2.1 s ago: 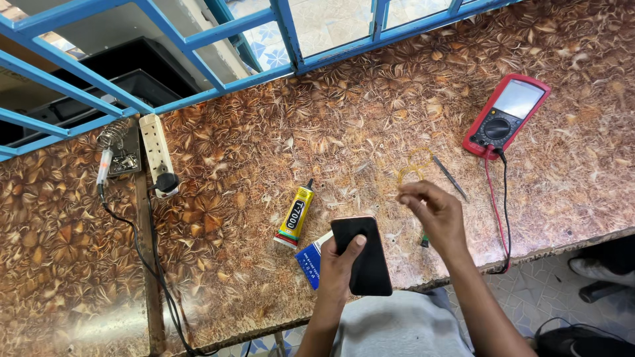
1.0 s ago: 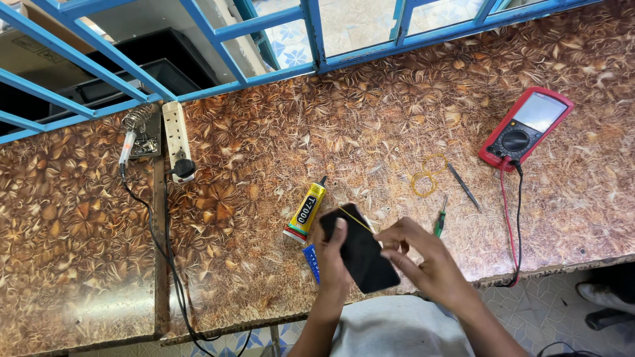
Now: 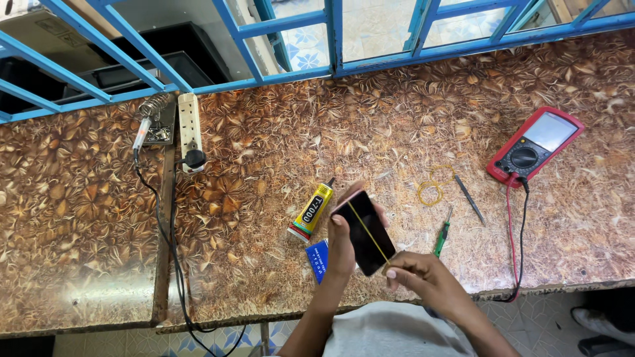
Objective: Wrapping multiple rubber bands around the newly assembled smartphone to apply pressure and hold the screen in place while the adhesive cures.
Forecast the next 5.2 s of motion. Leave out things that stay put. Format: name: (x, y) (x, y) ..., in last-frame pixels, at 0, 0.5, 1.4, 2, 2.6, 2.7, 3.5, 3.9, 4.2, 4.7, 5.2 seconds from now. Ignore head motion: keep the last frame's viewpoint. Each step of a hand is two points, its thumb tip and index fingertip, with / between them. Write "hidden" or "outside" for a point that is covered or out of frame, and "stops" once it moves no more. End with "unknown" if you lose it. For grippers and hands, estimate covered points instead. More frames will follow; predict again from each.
black smartphone: (363, 233) (391, 252) (310, 193) (315, 200) (343, 244) (352, 243) (387, 292) (389, 297) (380, 284) (362, 248) (364, 241)
yellow rubber band: (369, 234) (392, 223) (307, 198) (314, 200) (334, 252) (347, 251) (388, 292) (389, 297) (380, 284) (360, 251) (368, 247)
yellow rubber band: hidden hidden (480, 291) (482, 278) (420, 269) (416, 281) (408, 288) (399, 293) (391, 283) (370, 246) (376, 241)
left hand: (338, 220)/(363, 184) (366, 226)/(408, 204) (254, 189)/(285, 160) (257, 204)/(278, 164) (274, 266)/(305, 201) (286, 253)/(323, 195) (404, 264)/(410, 254) (407, 269)/(397, 274) (393, 245)/(392, 256) (342, 213)/(339, 207) (346, 214)/(366, 209)
right hand: (386, 272)/(388, 287) (399, 231)/(391, 239) (504, 297)/(512, 322) (524, 246)/(532, 236) (455, 273)/(394, 233) (446, 289)/(388, 234) (414, 238)/(406, 237) (397, 239)/(399, 246) (392, 243)/(390, 247) (384, 278)/(390, 299) (407, 252)/(408, 247)

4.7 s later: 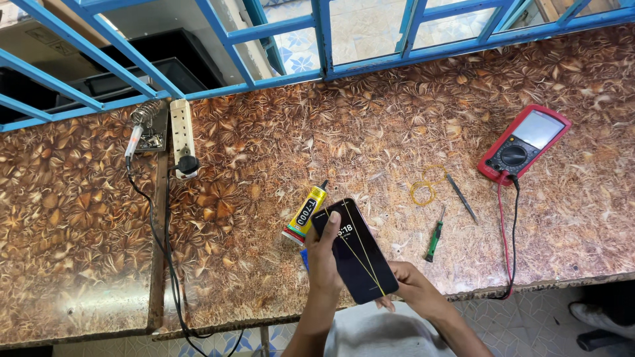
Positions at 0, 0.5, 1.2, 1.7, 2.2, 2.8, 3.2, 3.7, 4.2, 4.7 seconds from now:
black smartphone: (355, 251) (357, 244) (366, 243) (330, 244) (343, 248) (360, 255) (360, 260) (361, 259) (355, 245) (349, 243)
yellow rubber band: (354, 254) (361, 250) (364, 250) (330, 252) (341, 255) (354, 261) (352, 265) (352, 266) (351, 252) (346, 249)
yellow rubber band: (364, 249) (368, 244) (369, 234) (335, 236) (351, 243) (366, 251) (361, 256) (361, 256) (361, 242) (354, 238)
left hand: (335, 217)/(332, 211) (339, 217)/(359, 212) (355, 264)/(365, 217) (276, 264)/(305, 211) (280, 257)/(322, 209) (310, 235)/(335, 202) (299, 220)/(319, 225) (306, 210)/(316, 226) (328, 217)/(348, 203) (310, 215)/(333, 205)
right hand: (377, 280)/(384, 302) (401, 254)/(401, 249) (377, 258)/(378, 255) (375, 273)/(385, 274) (383, 282)/(385, 285) (391, 294)/(397, 292) (386, 295)/(394, 297) (385, 298)/(391, 298) (391, 269)/(388, 283) (395, 266)/(390, 237)

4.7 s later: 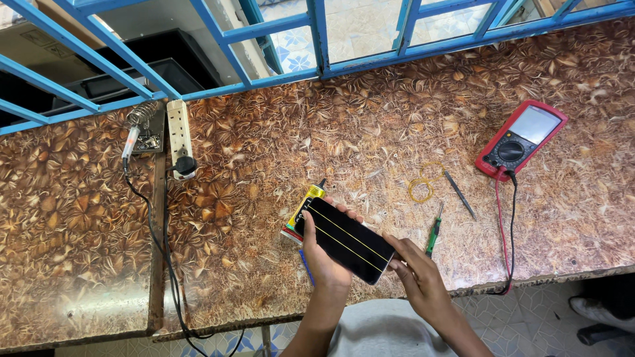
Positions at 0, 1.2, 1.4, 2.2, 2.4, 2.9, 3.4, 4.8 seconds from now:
black smartphone: (345, 240) (384, 279) (376, 282) (367, 280) (368, 281) (368, 281) (372, 284) (363, 255)
yellow rubber band: (342, 246) (385, 268) (369, 278) (360, 276) (361, 277) (361, 278) (364, 280) (357, 253)
yellow rubber band: (349, 235) (385, 282) (378, 286) (370, 281) (371, 282) (372, 283) (374, 285) (364, 256)
yellow rubber band: (431, 171) (431, 171) (431, 171) (431, 163) (434, 162) (399, 206) (369, 242) (558, 287)
left hand: (305, 213)/(329, 202) (379, 270)/(383, 264) (392, 263)/(390, 266) (376, 252)/(378, 253) (376, 252)/(381, 253) (370, 244)/(358, 262) (377, 248)/(383, 247) (360, 220)/(364, 222)
right hand: (391, 262)/(386, 233) (405, 242)/(390, 240) (402, 209)/(391, 214) (439, 169)/(431, 166) (441, 164)/(434, 167) (397, 205)/(397, 203) (375, 246)/(372, 243) (624, 297)/outside

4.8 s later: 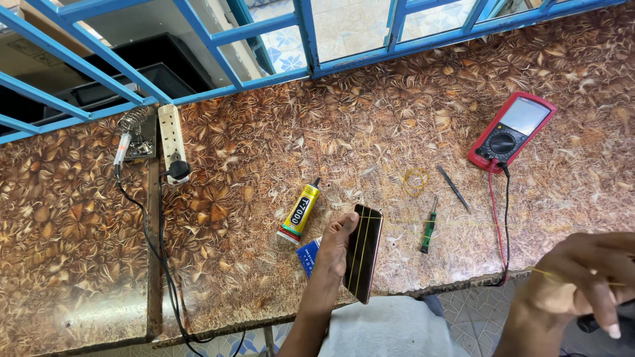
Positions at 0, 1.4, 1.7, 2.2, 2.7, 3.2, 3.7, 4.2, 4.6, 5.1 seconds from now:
black smartphone: (362, 253) (376, 263) (369, 250) (364, 236) (368, 240) (368, 237) (368, 239) (372, 238) stops
yellow rubber band: (356, 251) (369, 260) (362, 251) (359, 240) (361, 244) (361, 242) (363, 243) stops
yellow rubber band: (363, 254) (380, 264) (374, 251) (369, 234) (373, 240) (373, 237) (375, 239) (379, 237) stops
yellow rubber band: (556, 277) (417, 209) (409, 208) (407, 236) (413, 241) (417, 245) (420, 242) stops
left hand: (357, 218)/(362, 220) (373, 227)/(374, 234) (350, 218)/(355, 226) (336, 216)/(343, 206) (348, 213)/(357, 206) (348, 212)/(356, 206) (351, 214)/(357, 208) (361, 215)/(364, 213) (362, 216)/(363, 222) (360, 215)/(368, 212)
right hand: (622, 284)/outside (410, 209)/(400, 212) (404, 217)/(382, 205) (389, 245)/(381, 240) (396, 248)/(387, 243) (398, 257)/(384, 240) (396, 253)/(387, 242) (395, 245)/(390, 242) (397, 250)/(390, 235) (399, 248)/(388, 234)

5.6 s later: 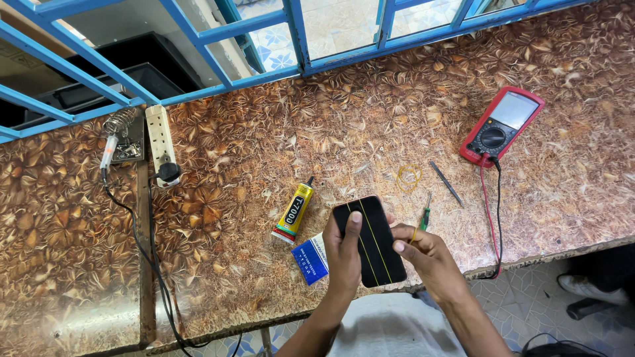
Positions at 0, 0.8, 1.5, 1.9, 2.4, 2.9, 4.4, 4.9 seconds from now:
black smartphone: (369, 241) (386, 249) (386, 251) (395, 254) (400, 261) (407, 276) (400, 282) (395, 288)
yellow rubber band: (362, 244) (379, 252) (379, 255) (388, 259) (394, 266) (399, 280) (391, 288) (383, 290)
yellow rubber band: (375, 241) (393, 249) (392, 253) (401, 255) (408, 263) (413, 278) (405, 286) (393, 287)
yellow rubber band: (414, 235) (422, 225) (419, 224) (426, 220) (432, 222) (436, 234) (431, 237) (432, 250)
left hand: (357, 214)/(369, 207) (378, 223)/(383, 223) (377, 226)/(374, 214) (390, 233)/(392, 219) (399, 240)/(401, 227) (395, 252)/(395, 239) (383, 256)/(379, 241) (372, 246)/(371, 229)
right hand: (395, 245)/(386, 234) (405, 219)/(402, 234) (402, 228)/(396, 229) (413, 218)/(405, 227) (421, 220)/(409, 222) (419, 236)/(424, 253) (408, 241)/(416, 257) (408, 257)/(394, 247)

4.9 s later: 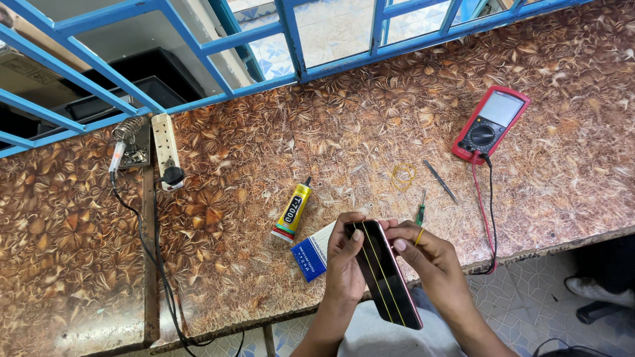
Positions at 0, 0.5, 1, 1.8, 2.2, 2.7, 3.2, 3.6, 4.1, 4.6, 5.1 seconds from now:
black smartphone: (384, 274) (383, 267) (370, 257) (365, 258) (376, 259) (368, 252) (358, 246) (362, 246) (357, 243) (356, 240) (351, 238)
yellow rubber band: (373, 276) (372, 269) (365, 263) (359, 262) (369, 264) (363, 257) (352, 252) (356, 250) (354, 247) (351, 246) (346, 244)
yellow rubber band: (383, 273) (383, 267) (377, 256) (371, 257) (380, 258) (374, 250) (361, 245) (367, 245) (362, 240) (360, 239) (354, 237)
yellow rubber band: (419, 236) (414, 239) (412, 242) (409, 246) (414, 237) (411, 239) (407, 249) (415, 245) stops
left hand: (362, 233)/(361, 219) (359, 230)/(358, 216) (351, 239)/(344, 226) (342, 234)/(336, 223) (354, 238)/(347, 225) (348, 233)/(340, 221) (330, 217)/(324, 207) (336, 221)/(328, 210) (330, 219)/(323, 209) (329, 217)/(322, 207) (322, 215)/(314, 203)
right hand: (396, 244)/(383, 235) (392, 249)/(380, 231) (391, 246)/(383, 249) (389, 261)/(373, 246) (391, 244)/(391, 252) (391, 249)/(380, 239) (396, 268)/(374, 236) (394, 251)/(380, 238) (393, 257)/(385, 240) (396, 261)/(384, 238) (397, 262)/(383, 239)

